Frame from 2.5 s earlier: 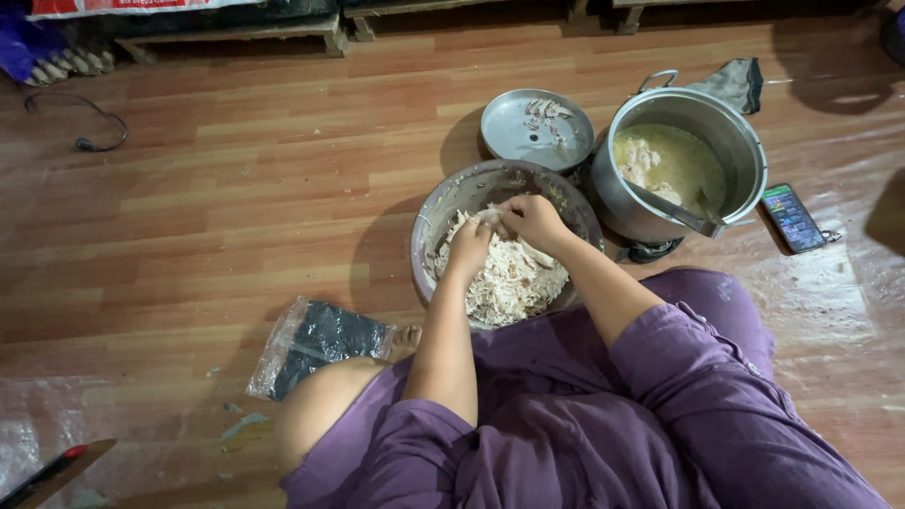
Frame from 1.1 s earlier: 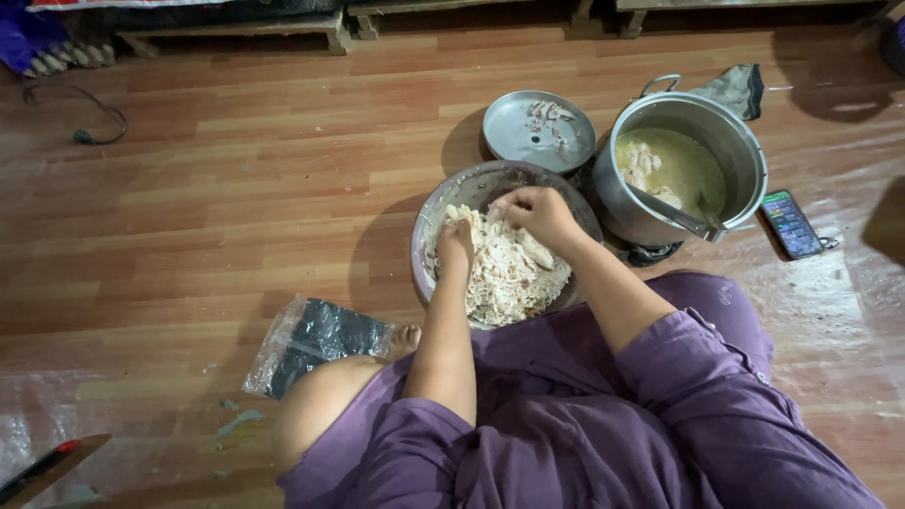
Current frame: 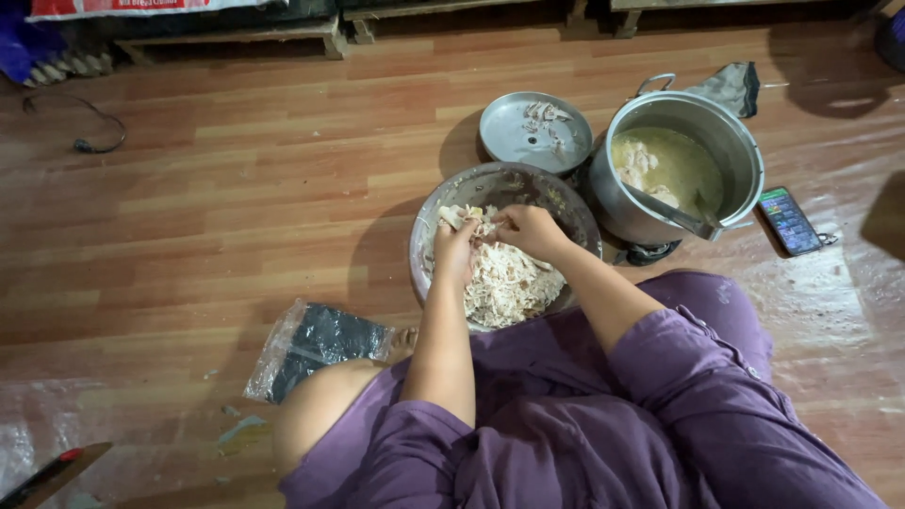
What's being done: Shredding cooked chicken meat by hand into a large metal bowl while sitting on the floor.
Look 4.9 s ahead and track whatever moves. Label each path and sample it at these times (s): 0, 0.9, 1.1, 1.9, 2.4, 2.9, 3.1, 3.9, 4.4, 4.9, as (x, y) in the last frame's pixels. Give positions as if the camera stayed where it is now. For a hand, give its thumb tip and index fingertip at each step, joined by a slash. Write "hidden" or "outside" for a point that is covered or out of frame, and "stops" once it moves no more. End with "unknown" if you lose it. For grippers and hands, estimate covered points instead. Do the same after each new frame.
left hand: (472, 224)/(468, 221) (486, 239)/(488, 242) (475, 247)/(467, 246) (512, 252)/(505, 232) (503, 256)/(481, 230) (504, 246)/(508, 234) (490, 235)/(481, 227) (477, 248)/(481, 242) (476, 238)/(483, 249) (482, 237)/(487, 234)
right hand: (501, 232)/(497, 224) (488, 236)/(497, 235) (500, 224)/(494, 215) (504, 241)/(501, 233) (512, 241)/(497, 222) (513, 231)/(522, 237) (531, 218)/(533, 228) (496, 237)/(489, 232) (515, 211)/(511, 215) (500, 226)/(498, 227)

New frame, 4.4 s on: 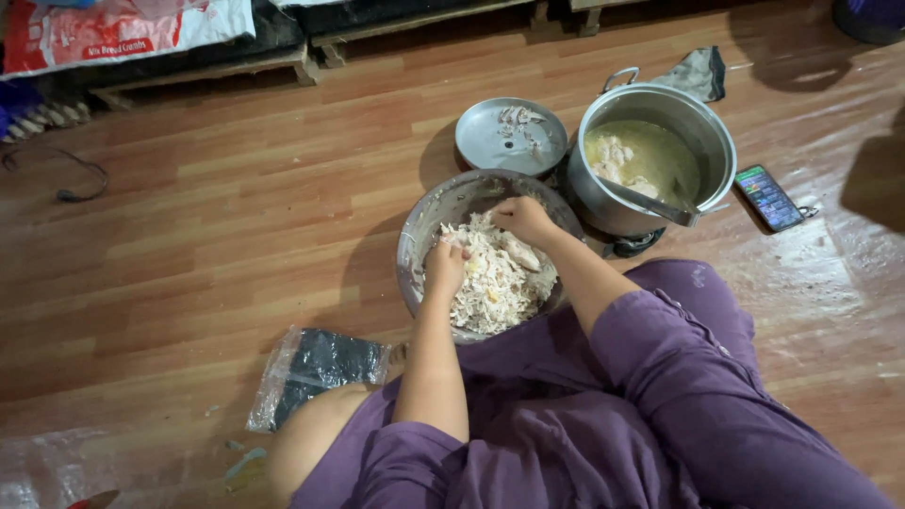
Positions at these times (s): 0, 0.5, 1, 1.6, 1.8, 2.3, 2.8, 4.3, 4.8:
chunk of cooked chicken: (519, 252) (519, 252) (519, 252) (515, 227) (517, 226) (512, 221) (476, 213) (463, 241) (475, 245)
left hand: (457, 248)/(466, 257) (464, 245)/(469, 242) (453, 238)/(450, 232) (455, 257)/(450, 266) (454, 259)/(445, 261) (458, 263)/(445, 264) (464, 262)/(455, 261) (444, 227)/(454, 238) (461, 231)/(465, 239)
right hand: (494, 217)/(491, 222) (480, 233)/(478, 234) (486, 238)/(485, 233) (524, 240)/(524, 236) (518, 263)/(512, 240) (516, 246)/(517, 229) (532, 227)/(533, 230) (470, 251)/(464, 229) (470, 267)/(470, 228)

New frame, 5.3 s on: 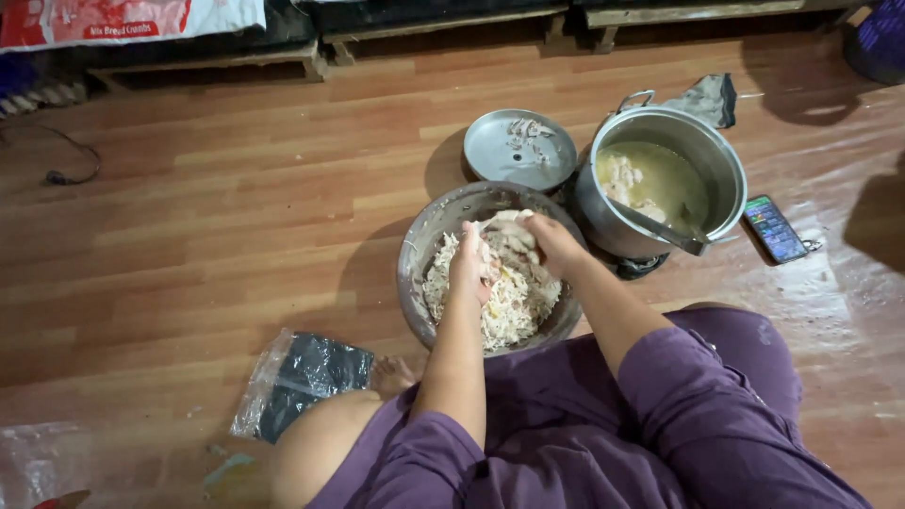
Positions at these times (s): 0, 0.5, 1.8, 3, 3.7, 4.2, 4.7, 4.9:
chunk of cooked chicken: (505, 236) (527, 250) (486, 240) (473, 206) (490, 215) (475, 211) (433, 208) (431, 202)
left hand: (466, 221)/(484, 236) (504, 241)/(513, 261) (493, 243)/(477, 238) (476, 213)/(465, 205) (473, 225)/(470, 215) (479, 218)/(462, 198) (445, 210)/(426, 201) (460, 204)/(436, 189)
right hand: (520, 218)/(518, 220) (526, 231)/(531, 217) (496, 257)/(492, 236) (482, 225)/(480, 199) (500, 225)/(495, 209) (488, 225)/(487, 208) (494, 189)/(501, 187) (478, 207)/(481, 196)

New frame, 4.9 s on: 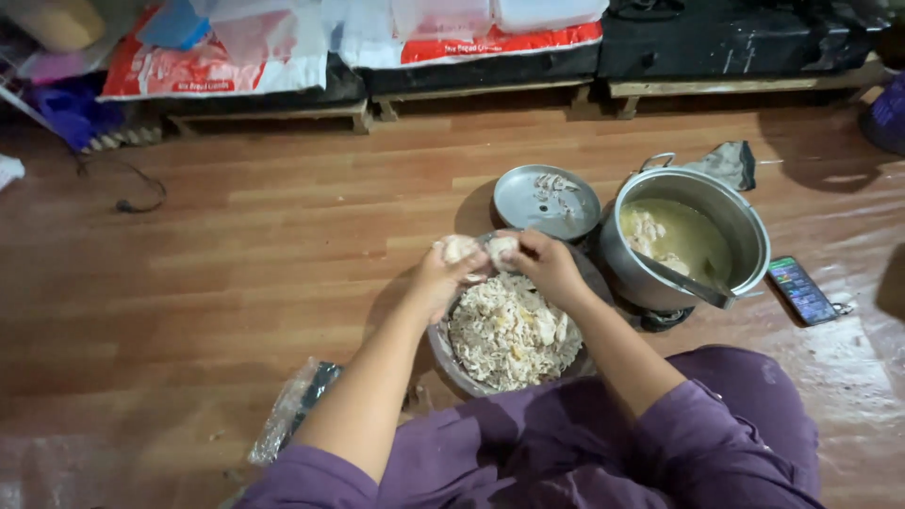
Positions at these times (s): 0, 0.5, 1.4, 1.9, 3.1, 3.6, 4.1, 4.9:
chunk of cooked chicken: (458, 250) (458, 255) (468, 252) (477, 260) stops
left hand: (484, 253)/(464, 239) (473, 258)/(470, 251) (481, 254)/(481, 245) (485, 256)/(495, 248) (491, 259)/(488, 248) (489, 263)/(486, 248) stops
right hand: (501, 257)/(504, 247) (521, 240)/(515, 238) (500, 257)/(498, 252) (515, 249)/(513, 248) (528, 240)/(521, 240) (515, 249)/(503, 244) (502, 265)/(502, 257) (500, 269)/(496, 261)

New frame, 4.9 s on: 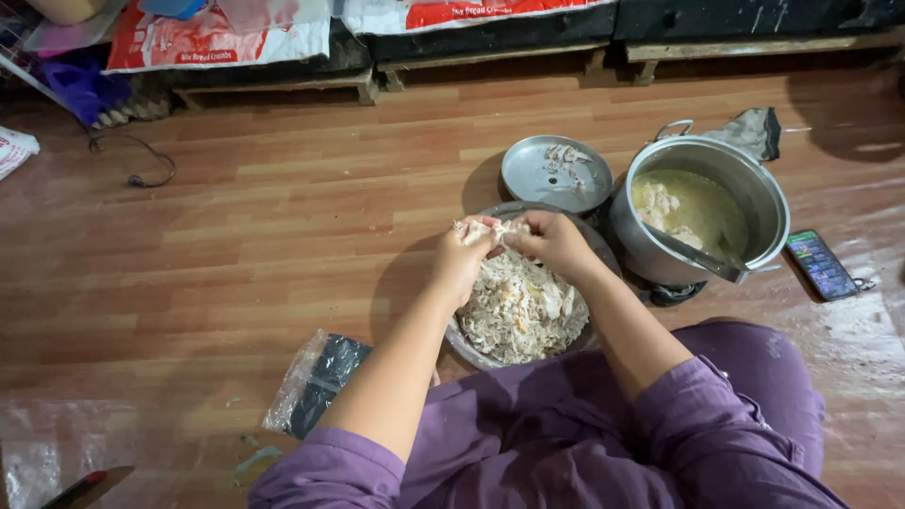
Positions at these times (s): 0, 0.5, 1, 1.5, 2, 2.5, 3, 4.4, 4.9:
chunk of cooked chicken: (488, 229) (489, 228) (485, 235) (487, 236) (484, 234) (496, 240) (473, 242) (493, 219) (498, 226)
left hand: (497, 235)/(495, 223) (499, 233)/(490, 222) (487, 243)/(493, 229) (498, 242)/(490, 229) (498, 235)/(491, 228) (505, 246)/(495, 235) (477, 247)/(483, 232) (497, 230)/(494, 217) (520, 242)/(505, 218)

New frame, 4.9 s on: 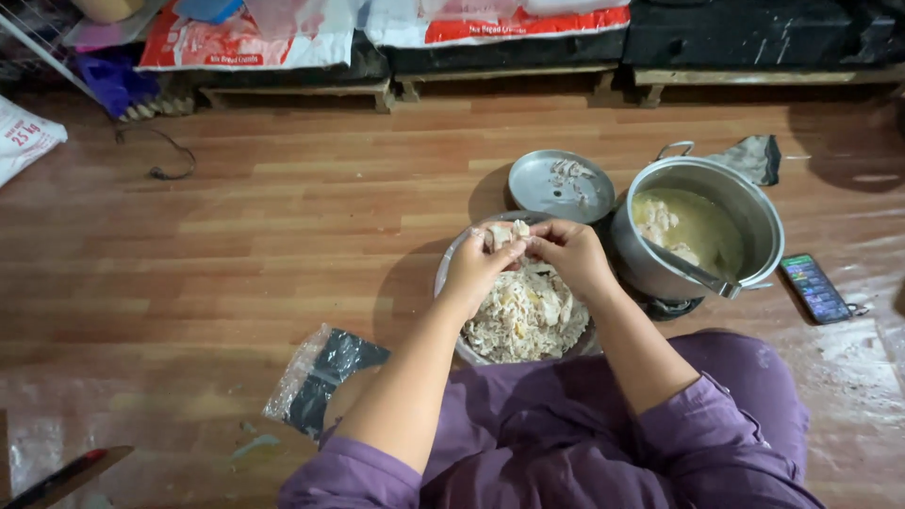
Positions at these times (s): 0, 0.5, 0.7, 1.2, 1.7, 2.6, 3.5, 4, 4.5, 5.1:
left hand: (527, 249)/(513, 226) (496, 240)/(496, 240) (502, 241)/(499, 234) (499, 245)/(497, 234) (505, 250)/(505, 241) (501, 256)/(506, 231) (504, 252)/(498, 237) (500, 252)/(493, 235) (499, 235)/(502, 235) (510, 256)/(505, 240)
right hand: (529, 245)/(527, 235) (534, 228)/(528, 226) (528, 238)/(525, 235) (550, 228)/(543, 221) (523, 250)/(522, 243) (519, 252)/(510, 224) (522, 251)/(514, 244) (517, 252)/(510, 240) (522, 245)/(520, 233) (526, 254)/(526, 242)

